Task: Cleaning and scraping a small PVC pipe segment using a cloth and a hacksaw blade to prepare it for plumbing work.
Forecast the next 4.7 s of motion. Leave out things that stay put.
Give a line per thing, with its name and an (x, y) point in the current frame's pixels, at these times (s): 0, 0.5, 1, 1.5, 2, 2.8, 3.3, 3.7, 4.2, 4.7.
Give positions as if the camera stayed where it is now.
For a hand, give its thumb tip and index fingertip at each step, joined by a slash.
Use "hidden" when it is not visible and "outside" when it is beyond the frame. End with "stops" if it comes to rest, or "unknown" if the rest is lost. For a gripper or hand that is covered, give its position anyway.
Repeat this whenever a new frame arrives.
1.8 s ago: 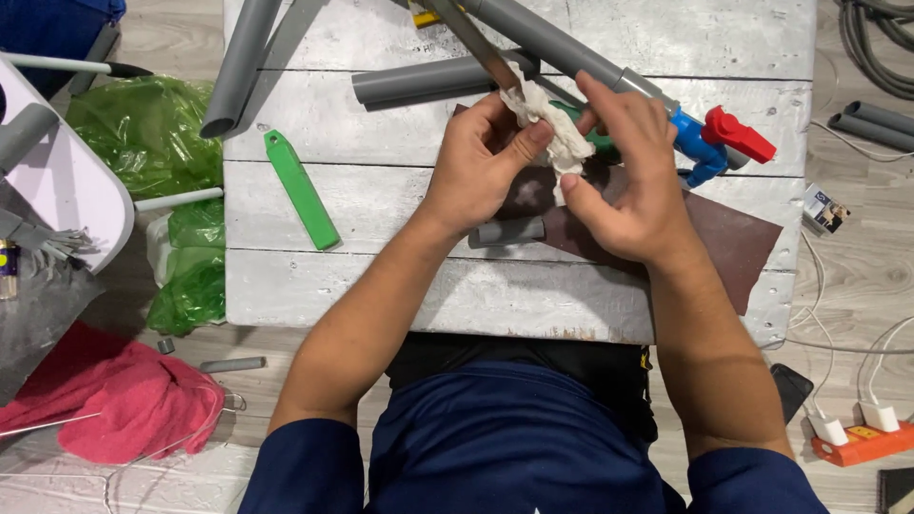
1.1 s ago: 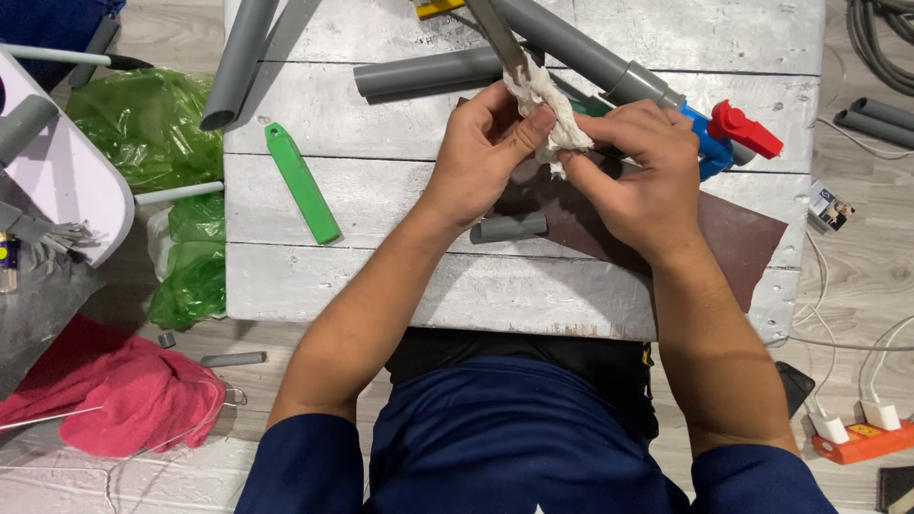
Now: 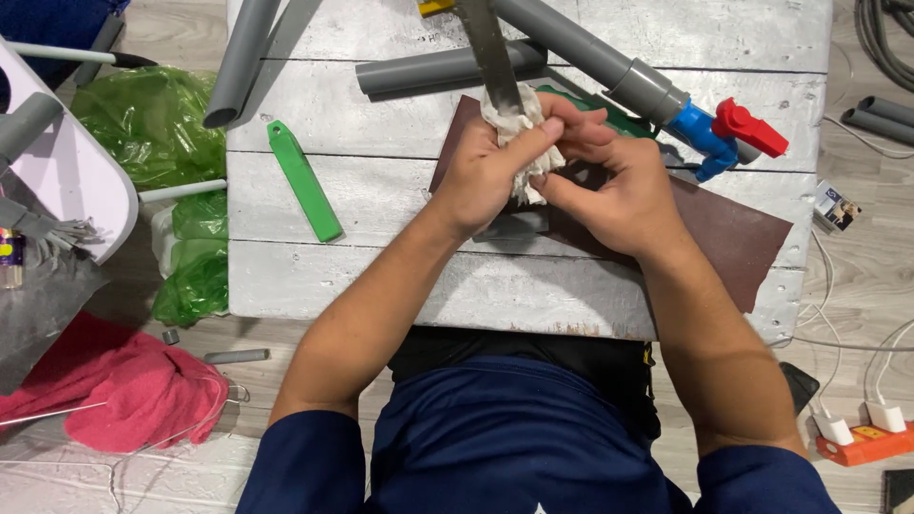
hacksaw blade with white cloth-wrapped handle: (503, 89) (471, 75) (462, 83) (440, 80) (485, 85) (531, 80) (514, 75) (476, 92) (448, 247) (454, 250)
short gray PVC pipe segment: (511, 226) (511, 226) (511, 226) (511, 226) (530, 216) (544, 199) (553, 188) (561, 165) (660, 87) (609, 126)
left hand: (552, 127)/(581, 116) (514, 87)/(512, 122) (529, 117)/(489, 142) (512, 111)/(479, 138) (537, 116)/(507, 138) (549, 130)/(568, 111) (534, 109)/(555, 113) (487, 155)/(491, 191) (393, 337)/(378, 365) (398, 334)/(381, 356)
right hand: (545, 188)/(540, 150) (581, 149)/(576, 133) (580, 149)/(576, 142) (542, 215)/(545, 186) (542, 233)/(542, 203) (576, 202)/(565, 179) (555, 204)/(557, 174) (569, 180)/(572, 153) (672, 88)/(678, 64) (628, 117)/(622, 84)

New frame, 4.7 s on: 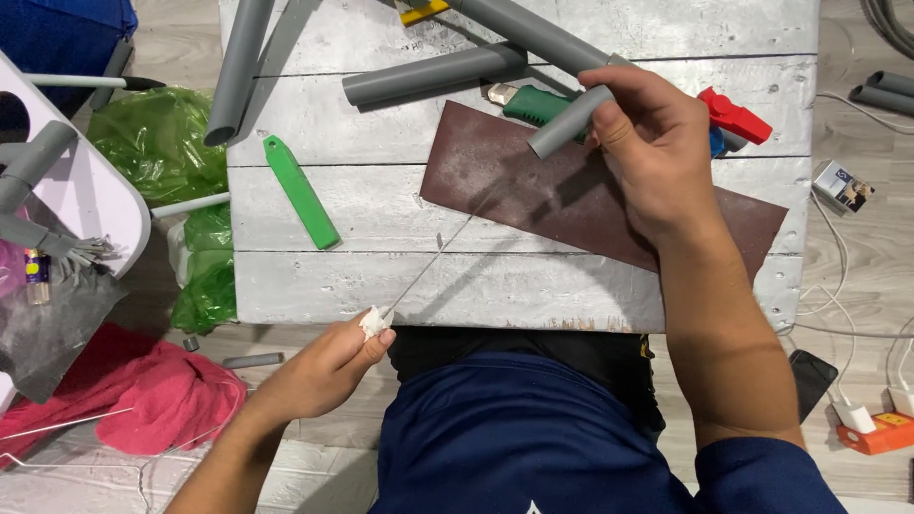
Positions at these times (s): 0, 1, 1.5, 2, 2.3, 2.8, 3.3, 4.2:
hacksaw blade with white cloth-wrapped handle: (440, 251) (445, 254) (439, 226) (359, 179) (387, 185) (418, 188) (419, 177) (431, 177)
short gray PVC pipe segment: (570, 123) (509, 160) (497, 173) (504, 179) (503, 184) (497, 184) (497, 187) (526, 268)
left hand: (385, 337)/(371, 359) (426, 332)/(416, 357) (406, 310)/(402, 334) (365, 297)/(369, 330) (419, 290)/(425, 302) (439, 269)/(460, 251) (460, 272)/(471, 253) (455, 260)/(471, 243)
right hand: (593, 111)/(586, 78) (529, 165)/(536, 137) (511, 204)/(515, 137) (527, 180)/(518, 147) (525, 185)/(514, 152) (522, 195)/(511, 155) (509, 198)/(505, 164) (541, 283)/(545, 254)

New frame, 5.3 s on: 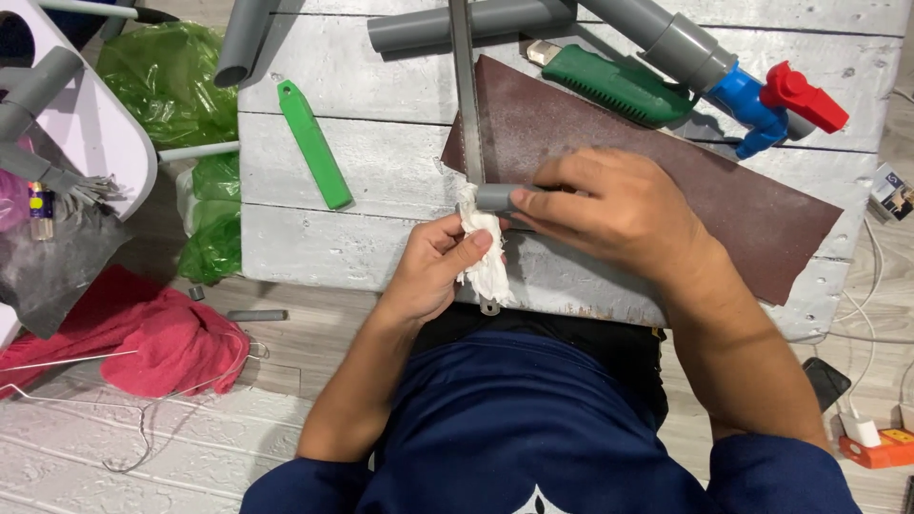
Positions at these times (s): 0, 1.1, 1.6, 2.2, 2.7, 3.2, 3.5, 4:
hacksaw blade with white cloth-wrapped handle: (471, 146) (464, 143) (446, 147) (443, 151) (449, 155) (433, 171) (426, 159) (455, 128)
short gray PVC pipe segment: (511, 198) (579, 140) (576, 120) (586, 134) (562, 139) (535, 158) (512, 170) hidden
left hand: (485, 241)/(502, 226) (481, 231)/(498, 210) (476, 236)/(492, 207) (470, 246)/(478, 218) (472, 249)/(480, 219) (473, 272)/(482, 246) (490, 251)/(485, 223) (548, 202)/(533, 180)
right hand: (522, 212)/(522, 198) (574, 161)/(605, 97) (567, 145)/(593, 116) (575, 142)/(592, 92) (560, 158)/(559, 91) (526, 174)/(537, 106) (527, 207)/(535, 177) (529, 220)/(540, 208)

